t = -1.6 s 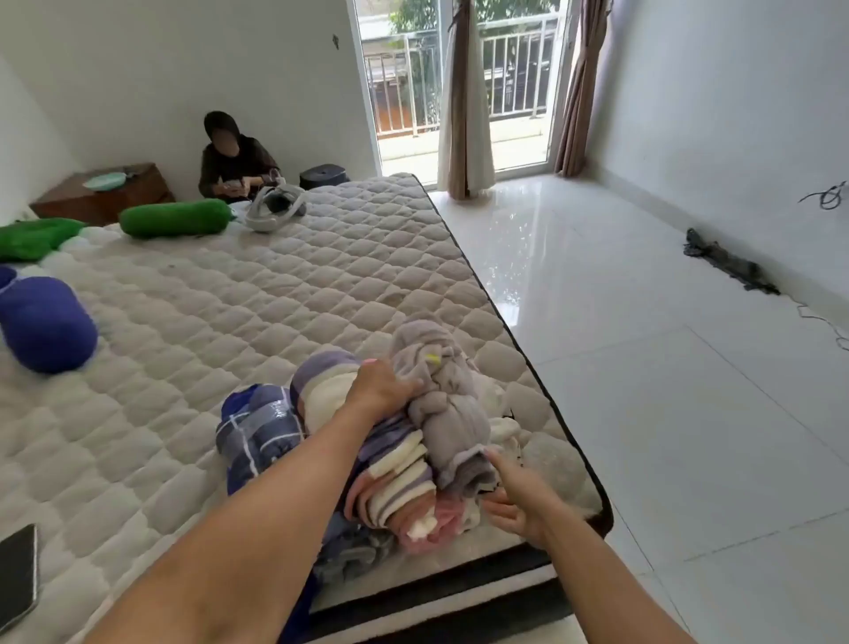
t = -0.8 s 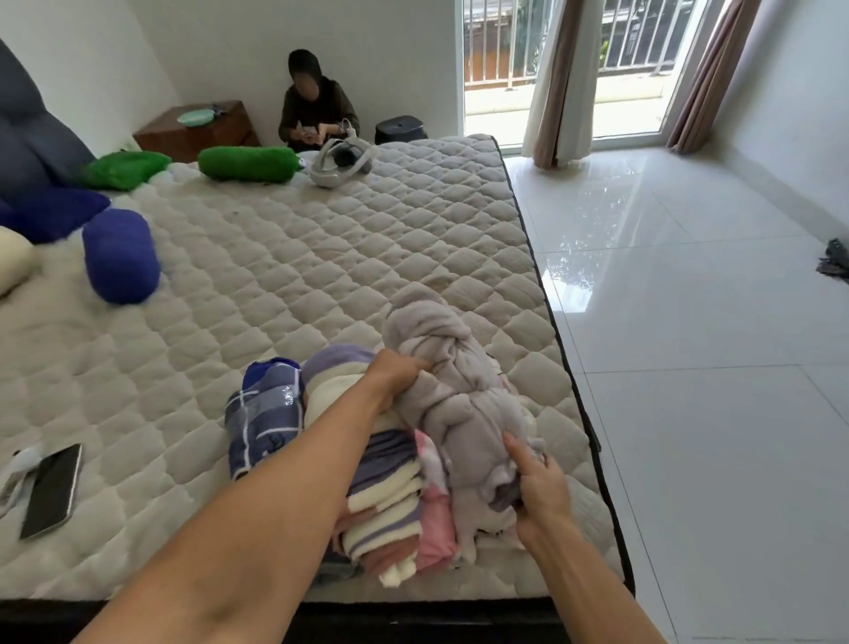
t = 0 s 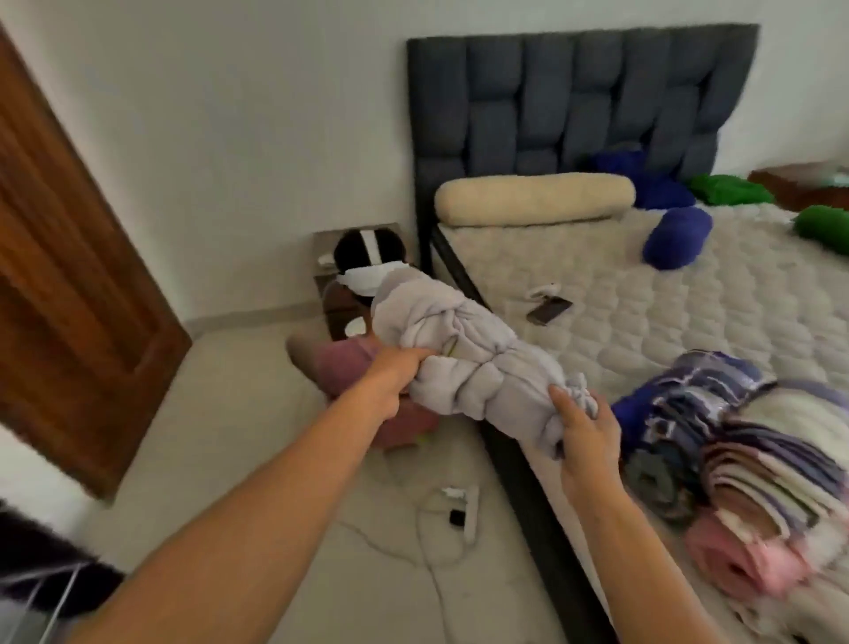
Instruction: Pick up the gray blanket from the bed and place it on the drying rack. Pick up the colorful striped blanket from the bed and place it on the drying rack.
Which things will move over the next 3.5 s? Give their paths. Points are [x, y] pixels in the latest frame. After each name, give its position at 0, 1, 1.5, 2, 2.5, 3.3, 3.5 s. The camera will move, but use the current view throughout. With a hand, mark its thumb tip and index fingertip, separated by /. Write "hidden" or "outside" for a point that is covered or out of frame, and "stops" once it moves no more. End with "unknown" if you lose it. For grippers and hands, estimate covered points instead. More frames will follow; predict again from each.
fluffy light gray blanket: [475, 359] outside outside outside outside hidden hidden
left hand: [437, 350]/[428, 353] outside outside outside outside [471, 443]/[463, 444] [599, 486]/[594, 485]
right hand: [552, 384]/[561, 383] outside outside outside outside [559, 541]/[568, 537] outside/[703, 638]

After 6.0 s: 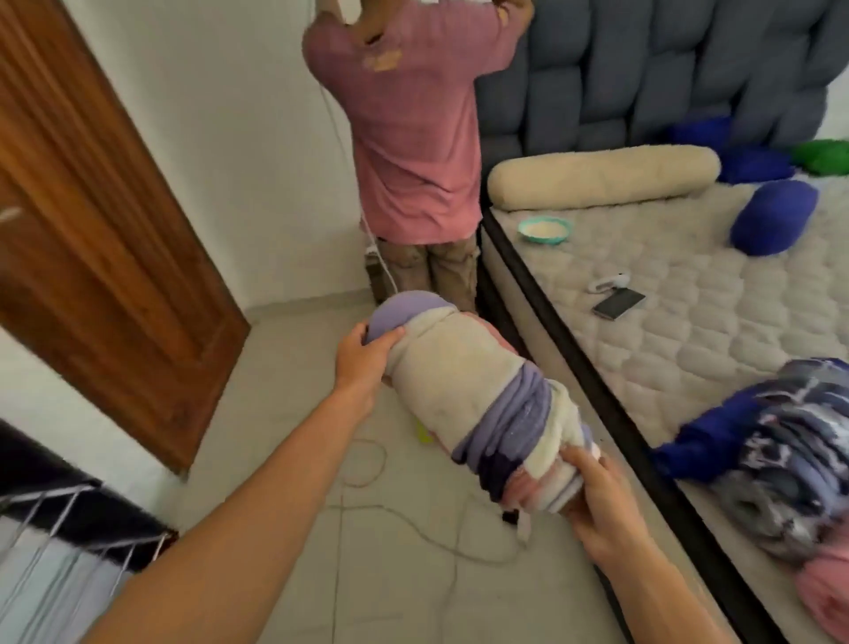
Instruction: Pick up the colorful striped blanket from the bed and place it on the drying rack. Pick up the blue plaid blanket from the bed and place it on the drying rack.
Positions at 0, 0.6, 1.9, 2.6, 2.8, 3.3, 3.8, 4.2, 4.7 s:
colorful striped blanket: [478, 398] outside outside outside outside hidden hidden hidden hidden
left hand: [405, 330]/[392, 323] outside outside outside outside [259, 408]/[255, 398] [633, 502]/[623, 496] [794, 444]/[749, 444] [820, 410]/[764, 436]
right hand: [556, 447]/[554, 429] [106, 440]/[105, 424] outside outside outside [331, 432]/[335, 429] [752, 627]/[748, 626] outside outside

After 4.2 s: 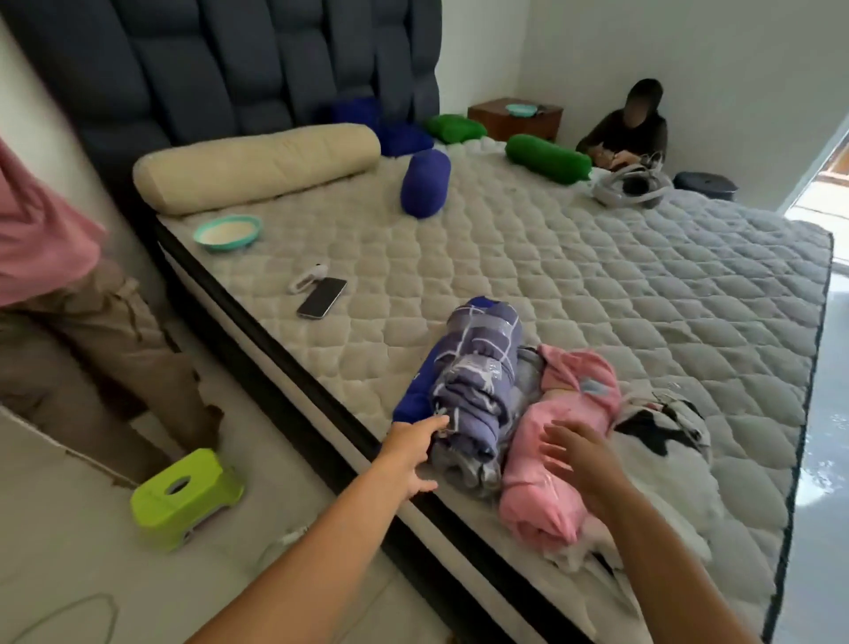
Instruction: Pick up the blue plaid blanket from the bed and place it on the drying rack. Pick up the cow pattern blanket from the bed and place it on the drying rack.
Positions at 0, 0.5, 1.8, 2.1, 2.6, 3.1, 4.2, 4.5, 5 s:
blue plaid blanket: [478, 378] [476, 374] outside hidden hidden hidden hidden hidden hidden
left hand: [452, 419]/[430, 426] [470, 362]/[448, 398] outside unknown
right hand: [547, 434]/[544, 428] [496, 308]/[509, 303] outside unknown

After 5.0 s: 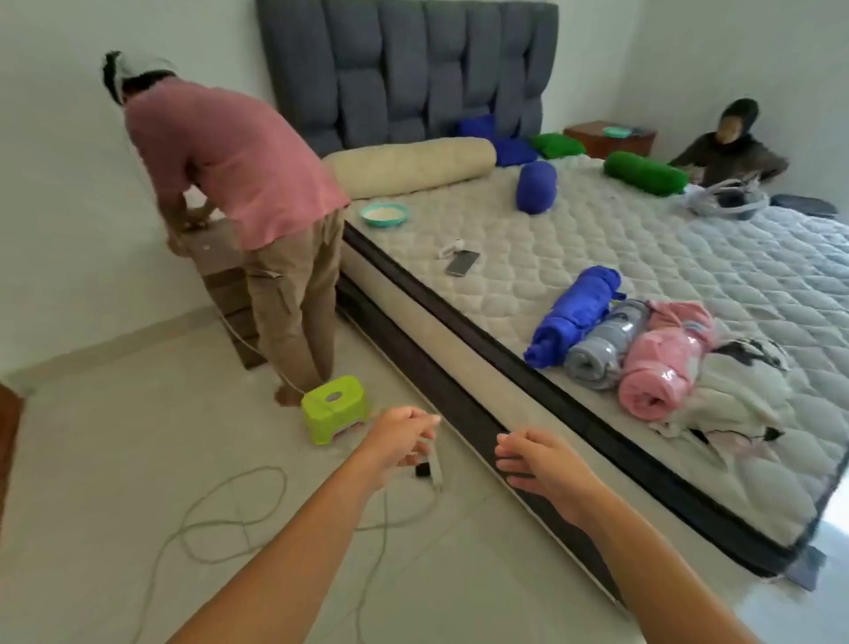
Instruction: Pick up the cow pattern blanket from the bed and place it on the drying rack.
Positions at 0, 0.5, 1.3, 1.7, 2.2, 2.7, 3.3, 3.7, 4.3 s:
cow pattern blanket: [734, 394] [734, 394] [737, 386] [735, 390] [759, 394] [592, 410] outside hidden hidden
left hand: [437, 421]/[433, 427] [647, 388]/[644, 394] [729, 385]/[701, 411] [721, 391]/[697, 414] [706, 414]/[691, 416] [523, 434]/[502, 457] outside unknown
right hand: [495, 437]/[497, 449] [689, 407]/[687, 412] [752, 347]/[764, 347] [736, 339]/[743, 350] [779, 336]/[790, 351] [635, 345]/[636, 353] [130, 542]/[128, 549] unknown

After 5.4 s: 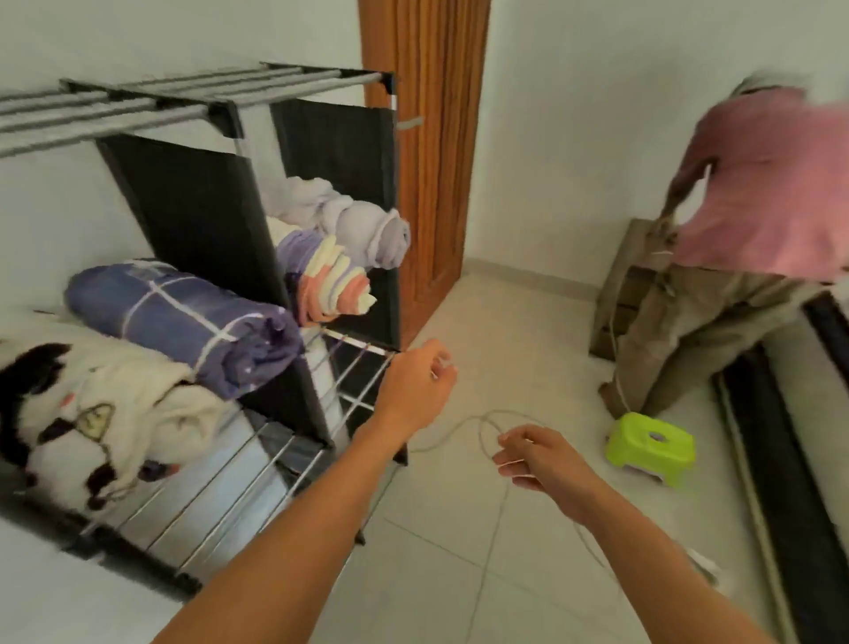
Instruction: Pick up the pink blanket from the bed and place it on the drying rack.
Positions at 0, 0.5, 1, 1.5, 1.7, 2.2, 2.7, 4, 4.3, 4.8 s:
pink blanket: outside outside outside outside outside outside outside [501, 384] [441, 380] [363, 354]
left hand: [452, 370]/[448, 365] outside outside outside outside outside outside [467, 345]/[448, 375] [410, 335]/[394, 365] [333, 318]/[327, 332]
right hand: [501, 441]/[495, 447] outside outside outside outside outside outside [563, 360]/[552, 368] [489, 357]/[484, 363] [392, 344]/[390, 346]

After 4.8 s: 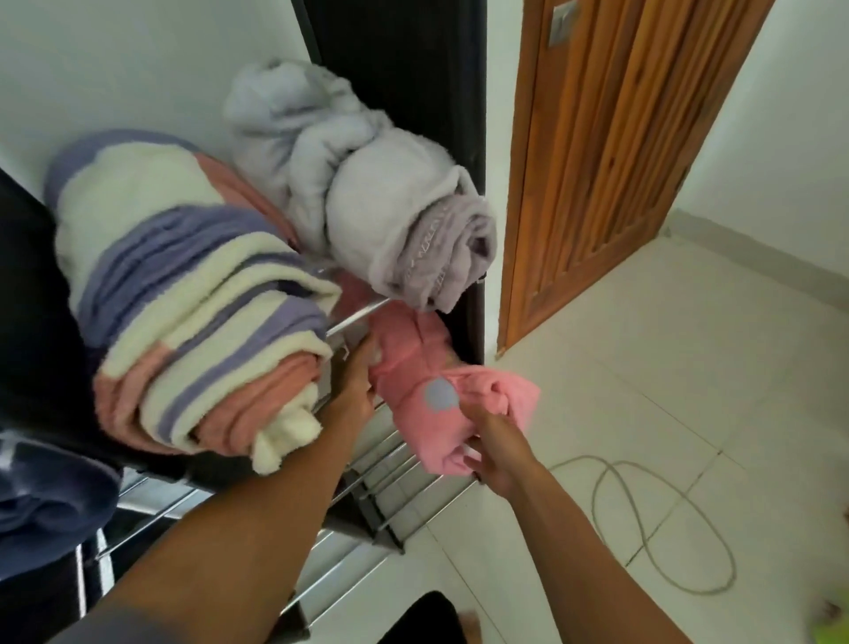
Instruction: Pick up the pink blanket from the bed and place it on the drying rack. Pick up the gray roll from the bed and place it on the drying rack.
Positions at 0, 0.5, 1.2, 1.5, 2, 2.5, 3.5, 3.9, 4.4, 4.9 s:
pink blanket: [431, 378] [431, 374] [427, 346] stops
left hand: [379, 329]/[375, 341] [423, 411]/[397, 387] outside unknown
right hand: [458, 408]/[458, 403] [487, 436]/[481, 437] unknown

